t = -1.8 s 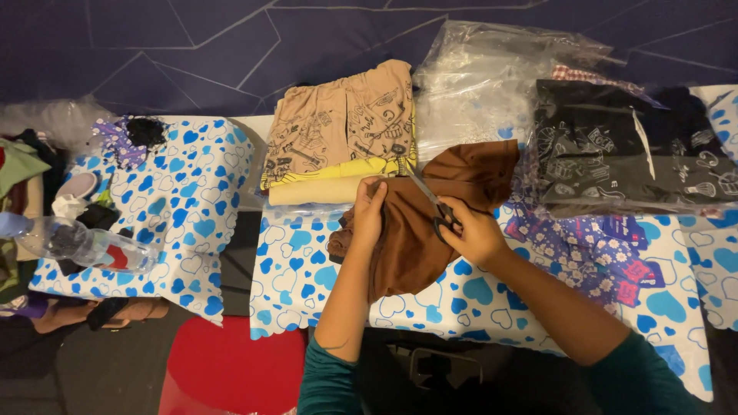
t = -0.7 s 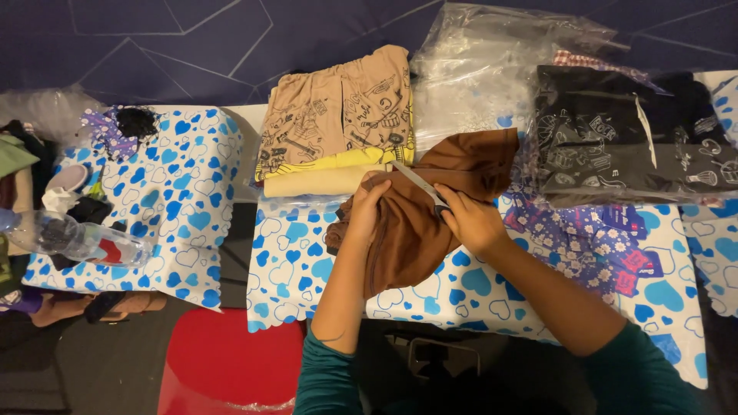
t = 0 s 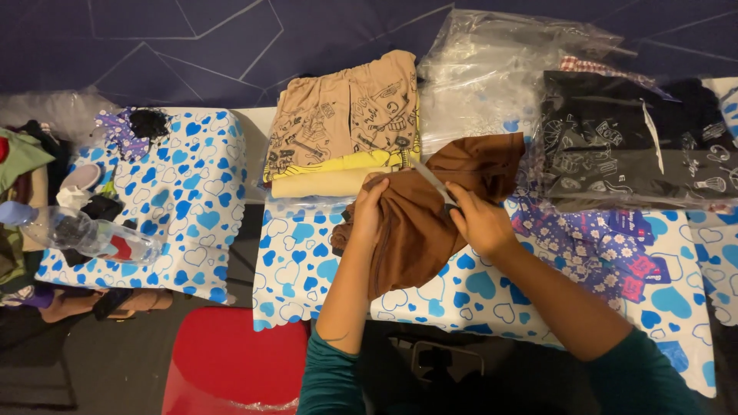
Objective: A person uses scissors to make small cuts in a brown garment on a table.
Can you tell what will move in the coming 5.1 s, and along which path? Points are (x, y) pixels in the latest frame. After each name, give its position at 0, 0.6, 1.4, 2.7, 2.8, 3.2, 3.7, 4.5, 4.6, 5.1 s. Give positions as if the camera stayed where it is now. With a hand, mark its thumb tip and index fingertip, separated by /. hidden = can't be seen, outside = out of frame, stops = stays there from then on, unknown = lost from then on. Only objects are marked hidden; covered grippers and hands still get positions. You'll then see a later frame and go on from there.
black-handled scissors: (444, 193) (448, 190) (447, 190) (439, 200) (441, 200) (442, 193) (428, 207) (466, 184) (459, 201) (455, 201)
right hand: (453, 210)/(449, 184) (456, 208)/(454, 179) (454, 207)/(452, 178) (446, 219)/(442, 193) (447, 219)/(444, 194) (448, 218)/(448, 189) (438, 226)/(431, 198) (471, 214)/(470, 175) (471, 231)/(471, 199) (463, 223)/(461, 194)

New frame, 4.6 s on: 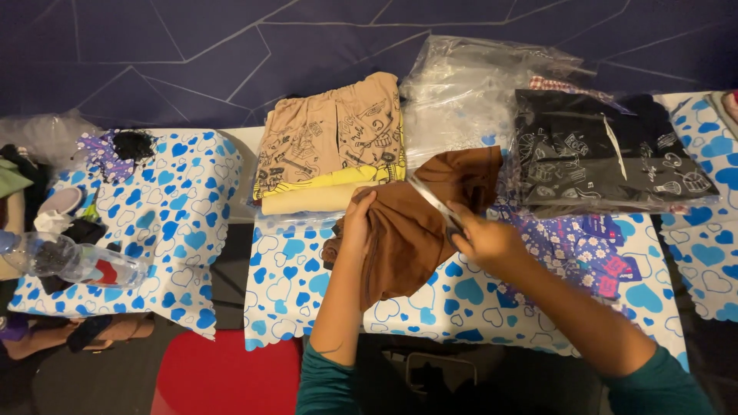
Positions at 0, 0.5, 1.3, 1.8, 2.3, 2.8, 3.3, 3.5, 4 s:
black-handled scissors: (444, 211) (440, 211) (457, 216) (468, 194) (471, 185) (474, 183) (475, 199) (481, 191) (467, 190)
left hand: (377, 192)/(374, 190) (374, 191)/(373, 189) (376, 189)/(375, 189) (377, 189)/(376, 188) (380, 187)/(378, 185) (330, 190)/(322, 185) (403, 196)/(399, 172) (436, 190)/(421, 171) (420, 194)/(413, 186)
right hand: (456, 239)/(454, 209) (448, 232)/(446, 204) (468, 237)/(465, 210) (475, 218)/(475, 183) (474, 209)/(475, 179) (472, 207)/(480, 181) (457, 210)/(482, 185) (467, 205)/(486, 188) (464, 215)/(475, 189)

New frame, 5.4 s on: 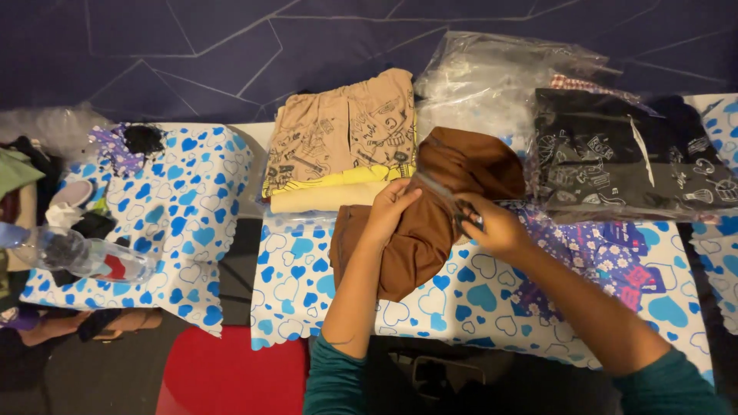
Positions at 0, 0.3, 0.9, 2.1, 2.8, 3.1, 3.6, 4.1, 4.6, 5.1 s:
black-handled scissors: (454, 202) (460, 191) (448, 215) (452, 209) (449, 211) (512, 263) (508, 273) (478, 250) (479, 231) (496, 188)
left hand: (420, 192)/(419, 182) (414, 194)/(414, 186) (411, 195)/(412, 190) (415, 199)/(413, 194) (415, 197)/(413, 199) stops
right hand: (461, 223)/(460, 196) (465, 219)/(465, 187) (458, 232)/(455, 208) (461, 224)/(457, 202) (443, 230)/(457, 214) (534, 290)/(485, 273) (524, 298)/(474, 281) (503, 285)/(469, 270) (494, 256)/(464, 235) (498, 214)/(486, 188)

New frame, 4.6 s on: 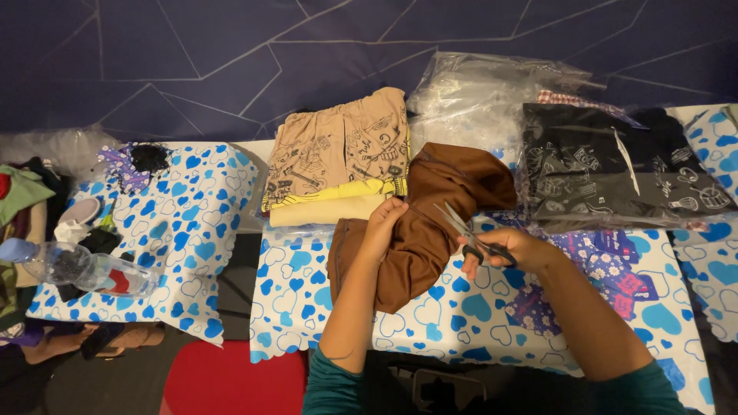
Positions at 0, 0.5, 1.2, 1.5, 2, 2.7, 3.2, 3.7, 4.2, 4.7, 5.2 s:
black-handled scissors: (472, 240) (488, 198) (470, 207) (451, 242) (520, 189) (445, 216) stops
right hand: (487, 264)/(457, 244) (491, 224)/(479, 198) (479, 236)/(468, 205) (470, 266)/(447, 242) (526, 214)/(502, 185) (456, 236)/(458, 222) (462, 233)/(451, 208) (457, 233)/(447, 212) (458, 232)/(446, 211) (462, 230)/(454, 206) (457, 235)/(452, 210)

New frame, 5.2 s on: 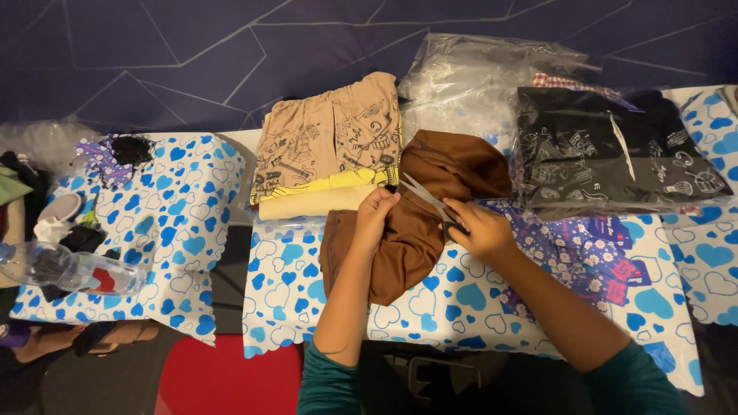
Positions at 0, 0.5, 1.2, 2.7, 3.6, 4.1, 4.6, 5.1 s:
left hand: (393, 195)/(390, 204) (390, 192)/(391, 200) (391, 191)/(395, 198) (392, 191)/(396, 197) (402, 204)/(397, 192) (397, 203)/(394, 197) (404, 206)/(407, 190) (406, 212)/(412, 188)

